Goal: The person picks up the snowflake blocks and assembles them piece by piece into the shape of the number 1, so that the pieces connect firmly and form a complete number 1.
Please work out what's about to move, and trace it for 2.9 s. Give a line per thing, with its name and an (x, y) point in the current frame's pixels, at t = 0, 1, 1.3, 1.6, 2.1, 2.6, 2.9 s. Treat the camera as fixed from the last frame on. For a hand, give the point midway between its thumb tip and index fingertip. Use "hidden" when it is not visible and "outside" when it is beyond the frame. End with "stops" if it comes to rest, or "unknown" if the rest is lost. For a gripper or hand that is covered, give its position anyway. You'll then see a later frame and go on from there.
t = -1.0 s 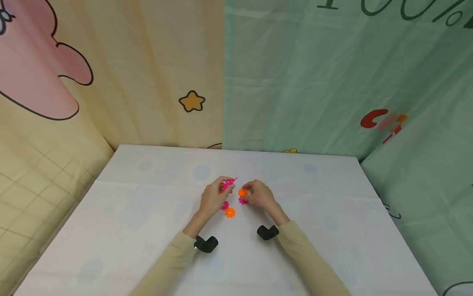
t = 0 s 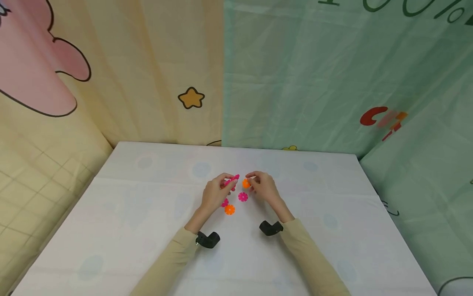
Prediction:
orange snowflake block: (246, 183) (247, 175) (246, 175) (245, 175) (242, 174) stops
right hand: (245, 179) (247, 171) (245, 171) stops

